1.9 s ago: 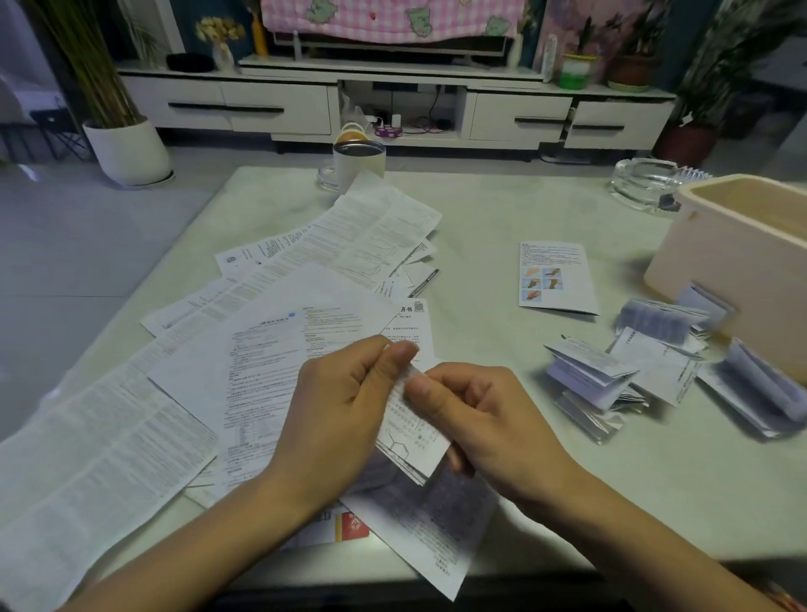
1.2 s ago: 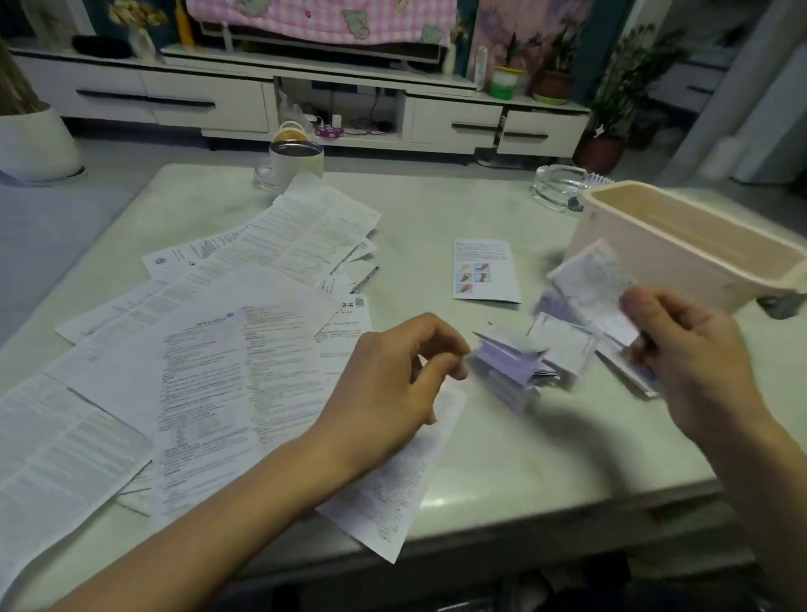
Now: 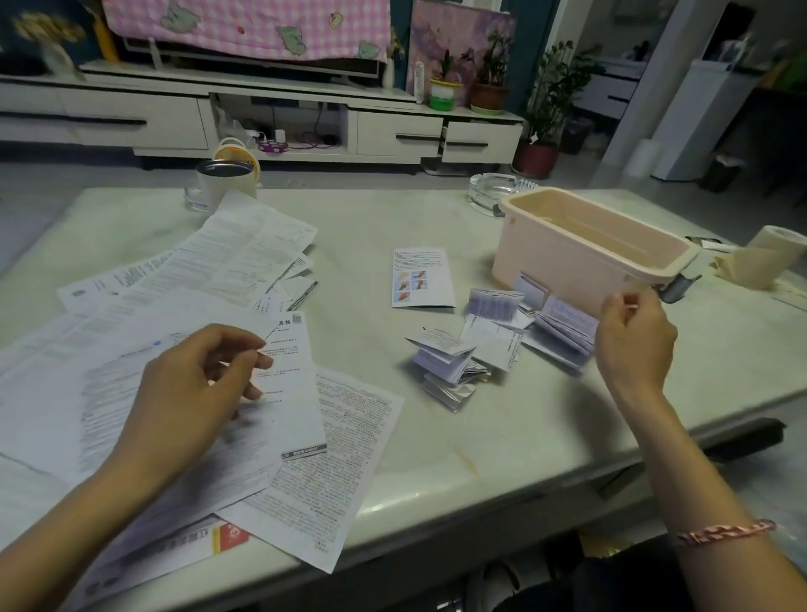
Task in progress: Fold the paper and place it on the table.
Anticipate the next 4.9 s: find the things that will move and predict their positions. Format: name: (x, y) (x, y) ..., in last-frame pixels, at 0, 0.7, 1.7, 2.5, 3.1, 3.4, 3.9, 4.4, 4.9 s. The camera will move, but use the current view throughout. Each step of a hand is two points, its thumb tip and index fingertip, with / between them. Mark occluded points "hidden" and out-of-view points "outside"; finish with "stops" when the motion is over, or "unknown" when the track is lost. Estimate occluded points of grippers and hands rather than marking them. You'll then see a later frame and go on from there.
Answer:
two-column printed leaflet: (132, 404) (180, 447) (189, 400) (248, 429) (251, 421) (258, 432) (259, 396) (258, 415) (258, 432)
left hand: (252, 351)/(267, 343) (231, 417)/(186, 343) (206, 351)/(244, 372) (264, 399)/(277, 405) (261, 394)/(278, 401) (271, 399)/(288, 407) (240, 395)/(269, 389) (258, 405)/(275, 407) (262, 398)/(275, 406)
right hand: (621, 290)/(614, 298) (289, 382)/(278, 372) (267, 382)/(268, 365) (335, 338)/(330, 356) (333, 328)/(331, 334) (338, 337)/(342, 350) (314, 387)/(294, 377) (324, 370)/(289, 363) (325, 396)/(299, 390)

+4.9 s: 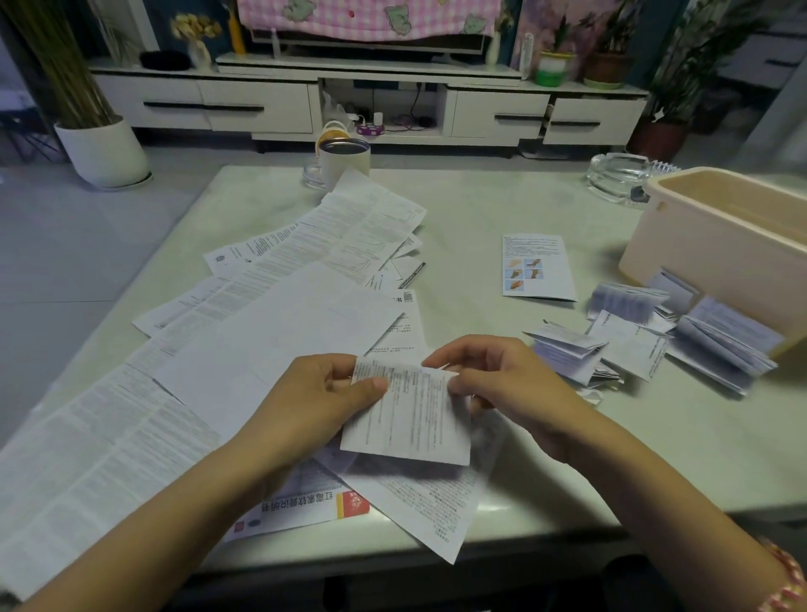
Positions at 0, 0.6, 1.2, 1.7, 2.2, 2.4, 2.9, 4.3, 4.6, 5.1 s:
two-column printed leaflet: (410, 411) (388, 431) (401, 443) (417, 397) (419, 388) (436, 385) (624, 313) (727, 322) stops
left hand: (385, 374)/(397, 384) (380, 339)/(365, 379) (407, 360)/(384, 382) (368, 376)/(405, 374) (400, 358)/(414, 370) (423, 353)/(439, 368) (601, 321)/(602, 368) (409, 320)/(440, 341) (357, 351)/(313, 311) (318, 375)/(310, 332)
right hand: (445, 381)/(422, 371) (404, 398)/(410, 405) (410, 410)/(419, 405) (451, 370)/(444, 365) (429, 346)/(417, 346) (436, 354)/(445, 360) (647, 301)/(648, 291) (757, 332)/(782, 339) (543, 335)/(562, 335) (412, 372)/(413, 375)

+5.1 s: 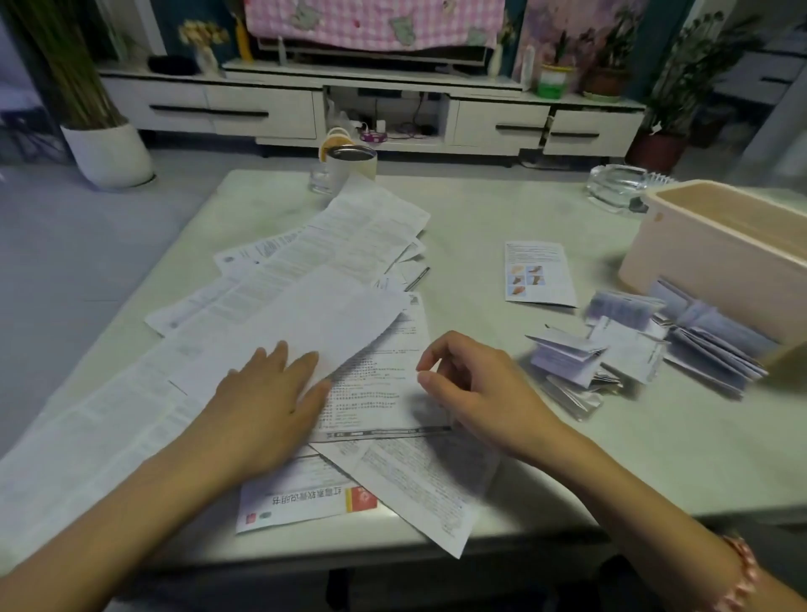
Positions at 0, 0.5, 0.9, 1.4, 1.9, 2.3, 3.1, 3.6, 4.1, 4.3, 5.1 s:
leaflet with blank back: (293, 336) (356, 283) (401, 373) (397, 409) (428, 359) (410, 360) (393, 431) (394, 409) (409, 400) (422, 422) (580, 265)
left hand: (326, 373)/(317, 331) (330, 291)/(379, 309) (358, 330)/(381, 322) (382, 339)/(403, 333) (385, 327)/(418, 343) (367, 349)/(380, 345) (393, 368)/(399, 378) (385, 338)/(387, 336) (426, 392)/(445, 403) (432, 416)/(446, 448) (412, 352)/(430, 385)
right hand: (417, 372)/(419, 374) (439, 328)/(446, 299) (453, 328)/(453, 299) (407, 375)/(412, 324) (455, 331)/(447, 333) (438, 355)/(422, 338) (444, 354)/(430, 344) (427, 376)/(432, 387) (413, 365)/(411, 359) (419, 371)/(404, 356) (606, 266)/(604, 256)

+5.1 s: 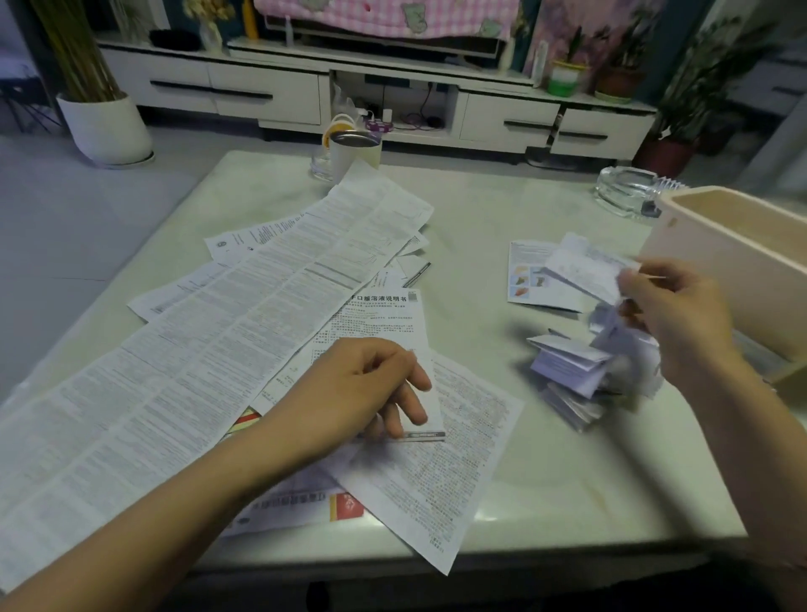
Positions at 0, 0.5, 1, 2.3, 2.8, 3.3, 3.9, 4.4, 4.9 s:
leaflet with blank back: (590, 269) (550, 281) (539, 279) stops
long printed leaflet: (214, 347) (214, 347) (219, 336) outside (2, 305) (73, 349) outside outside outside
left hand: (411, 353)/(429, 390) (378, 322)/(399, 330) (267, 331)/(250, 308) outside outside outside/(3, 356) outside outside outside/(7, 355)
right hand: (619, 271)/(617, 261) (587, 275)/(579, 288) (393, 347)/(376, 343) (24, 354)/outside (238, 217)/(228, 218) (298, 273)/(316, 258) (14, 542)/outside (106, 278)/(64, 273) (142, 328)/(132, 304)

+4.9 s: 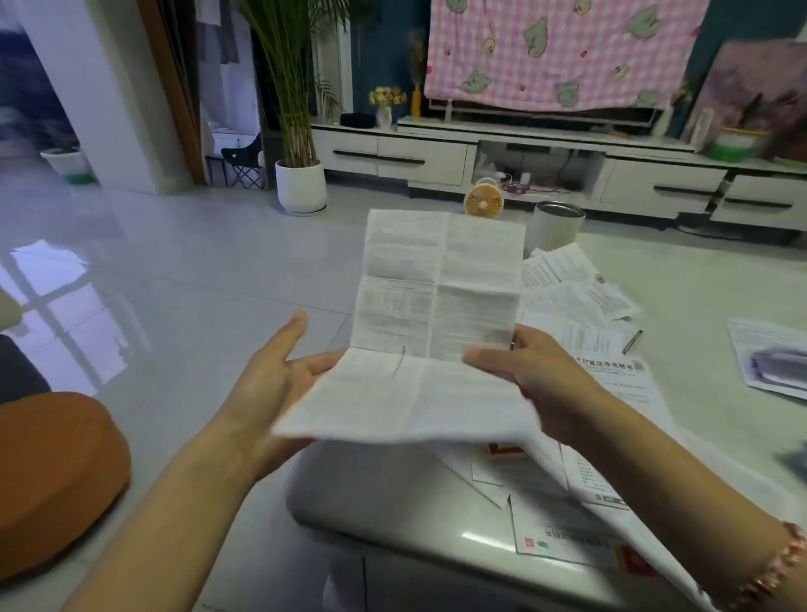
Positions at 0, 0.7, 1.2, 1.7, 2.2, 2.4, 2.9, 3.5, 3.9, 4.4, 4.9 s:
long printed leaflet: (422, 341) (427, 448) (425, 497) (440, 379) (440, 422) (446, 442) (420, 400) (428, 429) (470, 425) (608, 358) (803, 357)
left hand: (321, 317)/(383, 365) (365, 376)/(385, 391) (384, 381)/(404, 402) (392, 378)/(401, 379) (358, 393)/(396, 387) (369, 342)/(408, 406) (399, 375)/(418, 403) (409, 363)/(405, 410) (451, 347)/(456, 398) (568, 307)/(573, 350) (664, 387)/(685, 390)
right hand: (464, 359)/(451, 339) (467, 389)/(445, 387) (415, 423)/(412, 414) (480, 340)/(474, 348) (489, 393)/(477, 387) (487, 390)/(490, 411) (489, 334)/(435, 358) (425, 422)/(431, 393) (444, 386)/(479, 413) (593, 372)/(614, 391) outside

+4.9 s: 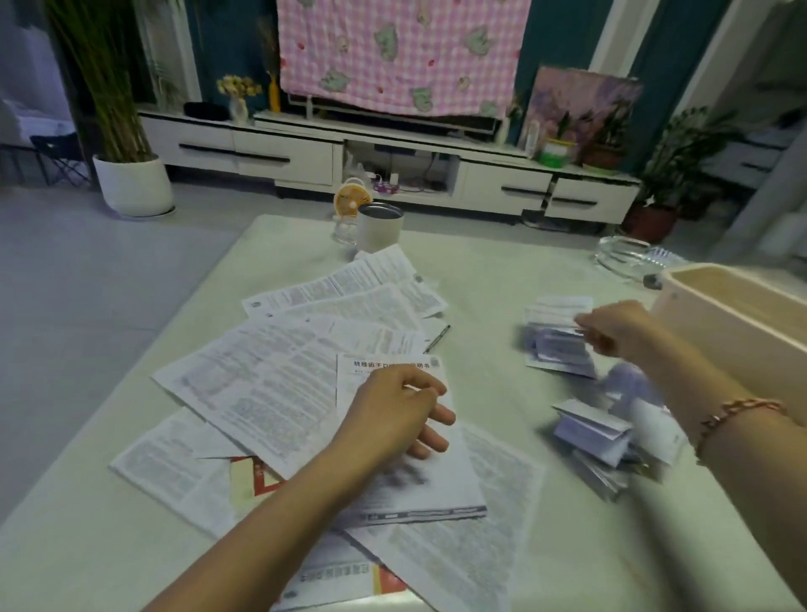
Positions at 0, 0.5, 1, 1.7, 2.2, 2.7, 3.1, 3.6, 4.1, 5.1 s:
leaflet with bold title and dark stripe: (416, 467) (416, 467) (403, 439) (435, 420) (448, 447) (431, 477) (472, 449) (482, 436) (492, 405) (481, 422)
left hand: (428, 386)/(447, 386) (390, 359)/(410, 359) (352, 374)/(357, 357) (388, 395)/(390, 381) (372, 394)/(407, 404) (413, 416)/(421, 397) (486, 402)/(459, 371) (502, 434)/(486, 459) (466, 413)/(496, 424) (459, 417)/(461, 434)
right hand: (576, 322)/(586, 328) (594, 332)/(597, 329) (425, 416)/(437, 373) (468, 401)/(458, 386) (476, 428)/(470, 427) (464, 406)/(455, 409) (467, 408)/(463, 404) (491, 412)/(484, 363) (492, 407)/(501, 393) (475, 406)/(478, 421)

